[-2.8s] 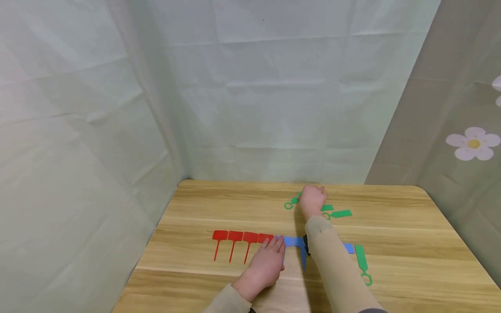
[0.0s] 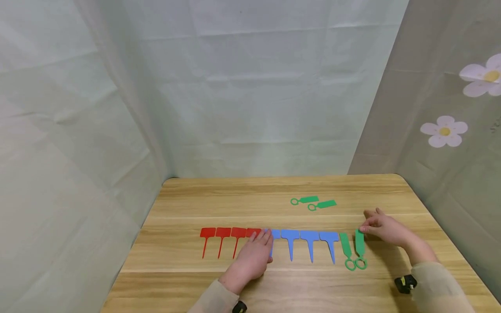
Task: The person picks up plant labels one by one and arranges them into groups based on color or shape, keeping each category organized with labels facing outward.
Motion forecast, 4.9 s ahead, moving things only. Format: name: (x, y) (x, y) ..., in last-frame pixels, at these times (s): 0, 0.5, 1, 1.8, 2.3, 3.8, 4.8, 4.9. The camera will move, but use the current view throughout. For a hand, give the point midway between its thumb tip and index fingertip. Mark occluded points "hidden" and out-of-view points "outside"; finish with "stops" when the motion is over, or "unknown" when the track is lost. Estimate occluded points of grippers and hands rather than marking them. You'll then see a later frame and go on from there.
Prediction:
right hand: (354, 233) (350, 233) (349, 235) (347, 226) (348, 225) (335, 217) (332, 209) (331, 208)

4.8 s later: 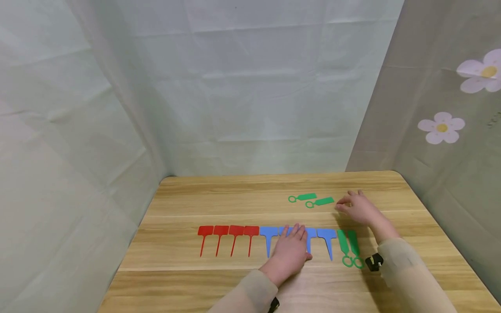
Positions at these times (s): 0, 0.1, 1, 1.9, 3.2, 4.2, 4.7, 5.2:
right hand: (329, 207) (329, 205) (316, 201) (320, 201) (320, 201) (318, 203) (319, 208) (319, 203)

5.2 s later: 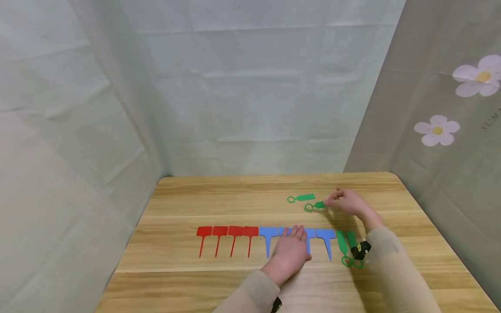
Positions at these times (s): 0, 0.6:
green ring-ended plant label: (319, 205) (334, 212)
right hand: (319, 203) (335, 207)

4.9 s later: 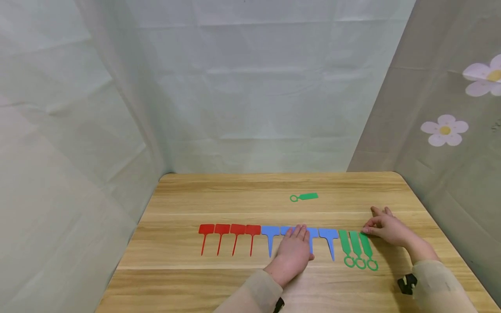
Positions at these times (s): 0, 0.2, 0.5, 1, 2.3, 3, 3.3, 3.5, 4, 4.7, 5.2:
right hand: (357, 233) (357, 233) (357, 232) (356, 228) (319, 202) (308, 195) stops

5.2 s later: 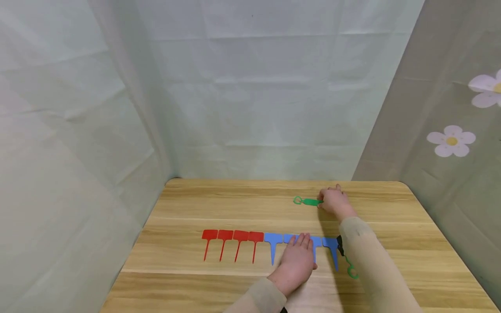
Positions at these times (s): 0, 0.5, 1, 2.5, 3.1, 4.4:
green ring-ended plant label: (309, 202) (310, 201) (309, 201) (310, 200) (315, 198) (357, 224)
right hand: (311, 204) (312, 204) (312, 204) (313, 204) (317, 194) (353, 209)

